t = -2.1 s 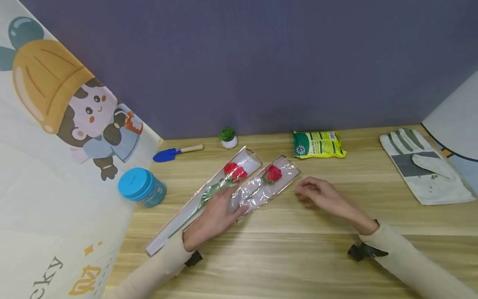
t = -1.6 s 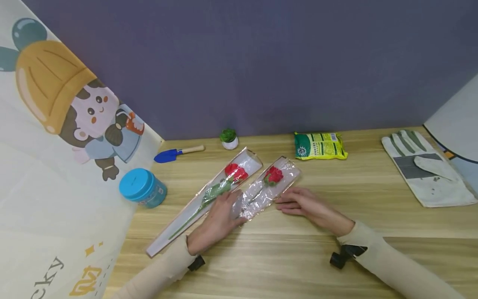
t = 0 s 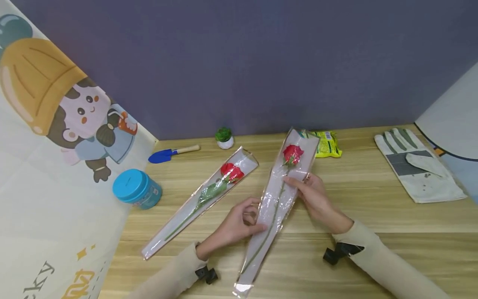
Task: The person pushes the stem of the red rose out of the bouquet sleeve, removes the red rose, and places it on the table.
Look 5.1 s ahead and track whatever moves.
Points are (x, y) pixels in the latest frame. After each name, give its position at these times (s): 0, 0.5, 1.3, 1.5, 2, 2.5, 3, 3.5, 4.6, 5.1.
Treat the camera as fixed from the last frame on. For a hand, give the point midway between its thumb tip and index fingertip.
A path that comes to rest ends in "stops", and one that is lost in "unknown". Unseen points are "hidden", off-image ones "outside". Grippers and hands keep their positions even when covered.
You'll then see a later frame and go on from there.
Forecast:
single red rose: (279, 195) (292, 173) (290, 173) (290, 175) (291, 177) (292, 177) (294, 174) (294, 173) (301, 162) (303, 162)
clear pink bouquet sleeve: (276, 207) (289, 180) (288, 180) (289, 182) (288, 185) (289, 188) (290, 186) (290, 185) (293, 182) (295, 182)
left hand: (268, 218) (271, 229) (273, 231) (275, 233) (278, 233) (280, 231) (279, 232) (280, 234) (281, 239) (281, 228)
right hand: (289, 175) (303, 151) (300, 148) (300, 153) (298, 158) (297, 164) (298, 160) (297, 156) (307, 150) (308, 151)

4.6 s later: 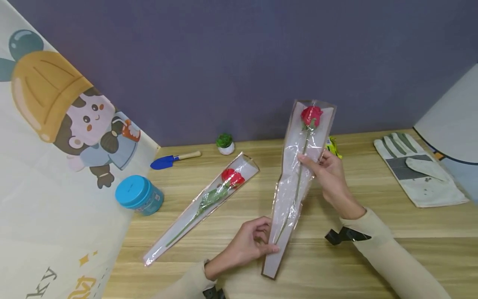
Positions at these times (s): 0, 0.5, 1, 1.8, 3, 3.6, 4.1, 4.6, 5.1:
single red rose: (300, 166) (302, 166) (302, 168) (300, 171) (291, 164) (297, 161) (309, 151) stops
clear pink bouquet sleeve: (293, 186) (295, 186) (294, 187) (292, 192) (285, 195) (288, 197) (296, 187) stops
left hand: (281, 243) (281, 232) (280, 235) (280, 238) (278, 232) (279, 235) (280, 236) (279, 212) (283, 210)
right hand: (306, 154) (307, 155) (308, 154) (307, 154) (294, 166) (299, 164) (311, 154) stops

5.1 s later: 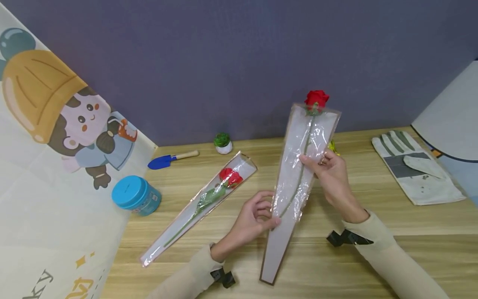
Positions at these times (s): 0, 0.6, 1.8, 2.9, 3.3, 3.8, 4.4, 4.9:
single red rose: (305, 151) (306, 153) (295, 154) (310, 141) (308, 141) (304, 145) (298, 154) (305, 162)
clear pink bouquet sleeve: (293, 189) (294, 192) (287, 197) (294, 197) (290, 197) (289, 202) (284, 207) (285, 210)
left hand: (281, 210) (282, 213) (281, 212) (285, 221) (284, 204) (283, 203) (280, 209) (279, 217)
right hand: (307, 154) (309, 152) (299, 162) (310, 158) (307, 159) (303, 164) (304, 165) (327, 145)

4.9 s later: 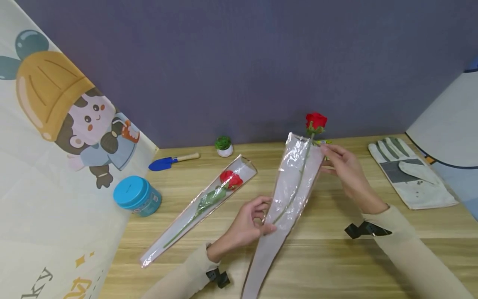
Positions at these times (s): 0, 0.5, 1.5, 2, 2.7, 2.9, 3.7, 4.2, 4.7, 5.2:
single red rose: (304, 164) (308, 174) (328, 161) (381, 129) (382, 166) (375, 187) (364, 217) (345, 224) stops
clear pink bouquet sleeve: (285, 211) (289, 215) (279, 217) (265, 223) (263, 226) (269, 226) (276, 228) (273, 228) stops
left hand: (279, 217) (282, 226) (269, 226) (257, 232) (259, 226) (264, 226) (269, 224) (267, 223) (264, 221) (254, 214)
right hand: (325, 148) (322, 150) (343, 138) (412, 104) (391, 140) (378, 156) (363, 187) (341, 194) (339, 193) (333, 185)

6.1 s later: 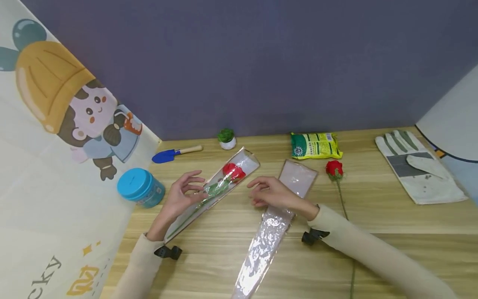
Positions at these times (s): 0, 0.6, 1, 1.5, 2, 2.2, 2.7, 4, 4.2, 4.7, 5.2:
leafy red roses in clear sleeve: (205, 200) (205, 200) (206, 199) (222, 192) (236, 188) (241, 188) (265, 171) (287, 165) (287, 167) (286, 171) (286, 172)
left hand: (205, 185) (204, 193) (206, 192) (219, 189) (236, 186) (239, 189) (250, 201) (271, 217) stops
right hand: (252, 192) (237, 196) (236, 196) (237, 184) (252, 173) (258, 168) (281, 149) (302, 144) (302, 146) (298, 154) (295, 159)

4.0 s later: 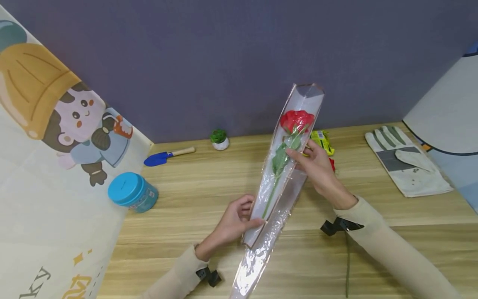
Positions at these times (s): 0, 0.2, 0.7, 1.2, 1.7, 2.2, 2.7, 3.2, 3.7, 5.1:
leafy red roses in clear sleeve: (280, 164) (280, 165) (279, 170) (280, 171) (281, 173) (287, 171) (294, 162) (291, 165) (289, 166) (289, 169)
left hand: (266, 216) (265, 217) (267, 217) (269, 218) (271, 217) (272, 220) (272, 208) (274, 193) (278, 195) (279, 196)
right hand: (295, 142) (294, 145) (291, 152) (288, 158) (288, 164) (296, 155) (300, 151) stops

